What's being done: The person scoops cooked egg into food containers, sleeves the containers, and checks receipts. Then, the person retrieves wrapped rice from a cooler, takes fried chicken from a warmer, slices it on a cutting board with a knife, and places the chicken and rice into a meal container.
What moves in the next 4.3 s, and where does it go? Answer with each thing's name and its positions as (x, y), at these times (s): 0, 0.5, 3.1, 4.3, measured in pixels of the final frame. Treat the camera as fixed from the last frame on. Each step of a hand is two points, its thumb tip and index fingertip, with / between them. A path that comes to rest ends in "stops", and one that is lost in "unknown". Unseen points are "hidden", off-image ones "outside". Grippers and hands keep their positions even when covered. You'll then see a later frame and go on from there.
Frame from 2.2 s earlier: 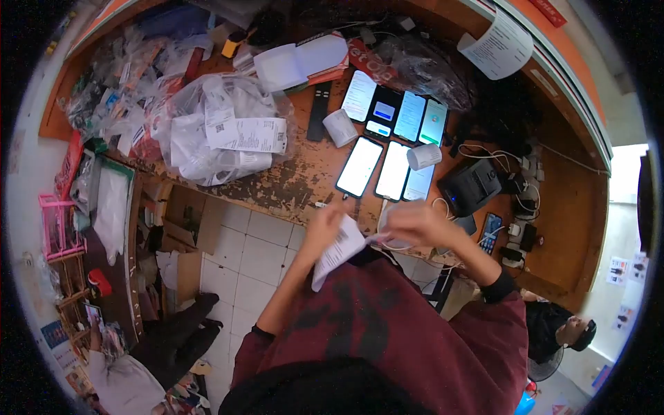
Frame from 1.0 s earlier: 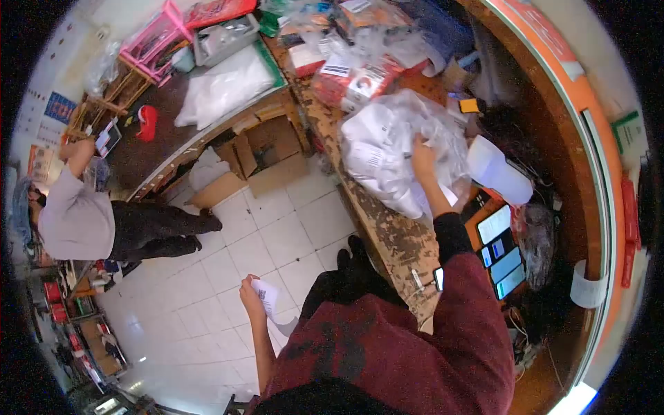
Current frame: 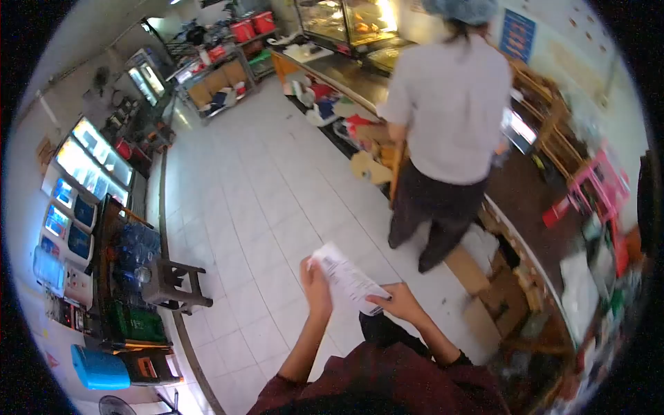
white printed receipt: (348, 278) (263, 114) hidden hidden
paper meal box with lid: hidden hidden (201, 77) (198, 99)
left hand: (314, 261)/(319, 257) (255, 165)/(243, 159) (214, 104)/(215, 104) (200, 106)/(200, 106)
right hand: (368, 300)/(372, 296) (276, 143)/(273, 144) (266, 70)/(269, 71) (198, 102)/(201, 104)

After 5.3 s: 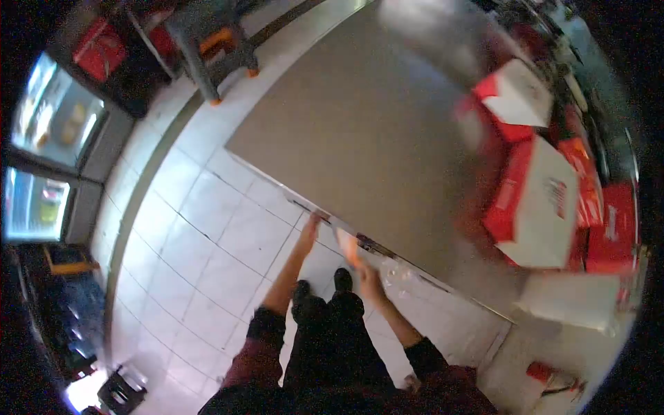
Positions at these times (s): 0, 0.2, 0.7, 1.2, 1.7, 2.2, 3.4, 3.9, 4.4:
paper meal box with lid: (349, 247) (322, 364) outside outside hidden hidden hidden hidden hidden
red cooler with hinged lid: (612, 262) (612, 262) (612, 262) (612, 262) (612, 262) (612, 262) (622, 255) (634, 264) (631, 271)
left hand: (323, 222)/(316, 208) (332, 325)/(328, 306) outside outside outside (513, 378)/(511, 373) unknown
right hand: (357, 269)/(354, 262) (355, 381)/(341, 374) outside outside unknown

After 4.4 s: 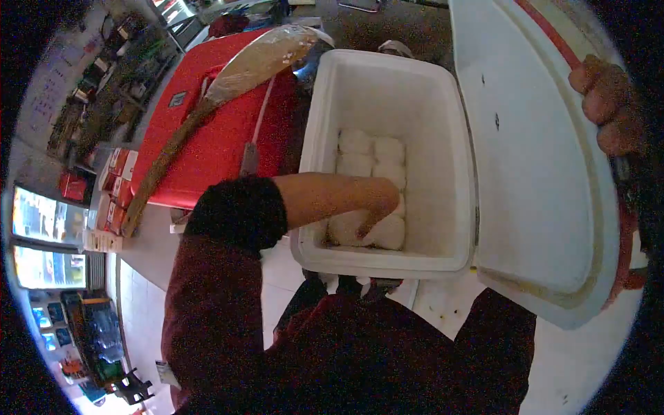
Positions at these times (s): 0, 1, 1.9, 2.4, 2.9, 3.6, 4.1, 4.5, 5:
red cooler with hinged lid: (539, 166) hidden hidden hidden outside stops
paper-wrapped rice portion: (351, 230) (145, 390) outside outside outside outside stops
left hand: (356, 235)/(373, 214) (149, 394)/(146, 390) outside outside outside outside outside outside outside
right hand: (596, 162)/(557, 112) (155, 386)/(145, 371) outside outside outside outside outside outside outside

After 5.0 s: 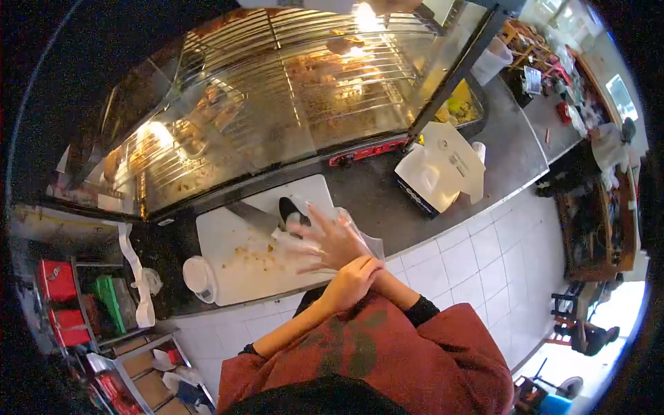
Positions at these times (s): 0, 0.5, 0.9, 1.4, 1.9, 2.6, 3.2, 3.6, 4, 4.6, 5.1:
white-handled knife: (265, 222) (265, 222) (265, 222) (265, 222) (265, 222) (265, 222) (265, 222) (262, 225) (255, 256) (260, 262) (253, 262)
sliding glass warmer door: (353, 88) (363, 87) (357, 85) (291, 102) (215, 156) stops
left hand: (379, 272)/(379, 267) (374, 283)/(383, 269) (322, 281)/(325, 268) (312, 278)/(316, 266) (297, 298)/(300, 288) (243, 312)/(244, 303) (225, 300)/(227, 296) (214, 283)/(216, 279) (228, 223)/(229, 219) stops
right hand: (344, 208)/(311, 208) (425, 131)/(426, 122) (427, 124)/(431, 116) (374, 127)/(370, 112) (275, 15)/(285, 12) (260, 96)/(272, 90) (261, 259)/(266, 256) (272, 243)/(273, 240) (284, 288)/(283, 279) (278, 291)/(273, 282) (268, 289)/(270, 279)

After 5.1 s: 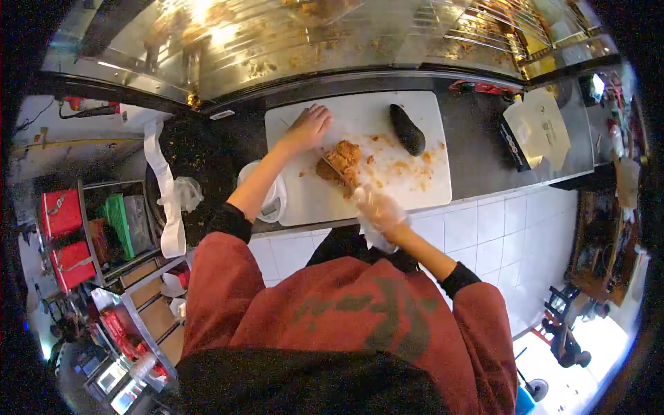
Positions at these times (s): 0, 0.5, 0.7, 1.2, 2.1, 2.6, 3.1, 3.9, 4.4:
fried chicken piece: (340, 165) (340, 165) (340, 165) (340, 165) (340, 165) (339, 160) (356, 148) (531, 138) (534, 150)
white-handled knife: (340, 174) (337, 180) (334, 178) (368, 164) (374, 142) (389, 154) stops
left hand: (330, 121)/(328, 115) (326, 131)/(325, 125) (324, 128)/(324, 122) (358, 113)/(351, 117) (264, 134)/(275, 144) (273, 192)/(283, 198) (305, 186)/(313, 196) (515, 120)/(518, 119) (512, 130)/(509, 118)
right hand: (361, 210)/(363, 198) (353, 212)/(353, 210) (347, 208)/(352, 199) (384, 193)/(389, 188) (404, 178)/(409, 159) (321, 171)/(327, 146) (355, 154)/(354, 145) (535, 146)/(538, 144) (545, 178)/(552, 174)

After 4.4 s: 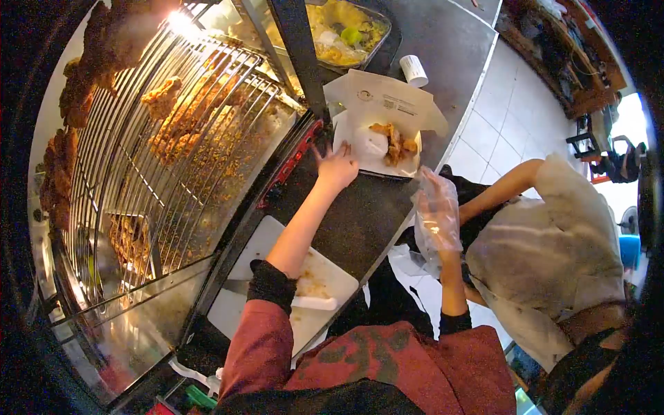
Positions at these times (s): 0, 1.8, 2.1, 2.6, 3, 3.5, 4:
white printed receipt: (413, 71) (413, 71) (413, 71) (413, 71) (413, 71) (413, 71) (433, 48)
paper meal box with lid: (382, 130) (385, 129) (385, 129) (385, 129) (385, 129) (385, 129) (397, 115)
paper-wrapped rice portion: (371, 145) (371, 145) (371, 145) (371, 145) (371, 145) (371, 145) (384, 128)
fried chicken piece: (396, 144) (396, 144) (396, 144) (396, 144) (396, 144) (396, 144) (411, 119)
sliding glass warmer door: (135, 316) (134, 296) (130, 281) (200, 152) (200, 152) (200, 152) hidden
left hand: (356, 160)/(347, 143) (320, 341)/(319, 335) (318, 327)/(317, 319) (313, 307)/(301, 288) (289, 303)/(288, 299) (238, 308)/(228, 300) (376, 151)/(366, 153)
right hand: (420, 192)/(427, 173) (171, 286)/(168, 275) (179, 277)/(173, 262) (336, 264)/(319, 230) (422, 328)/(386, 322) (460, 123)/(461, 119) (449, 45)/(447, 42)

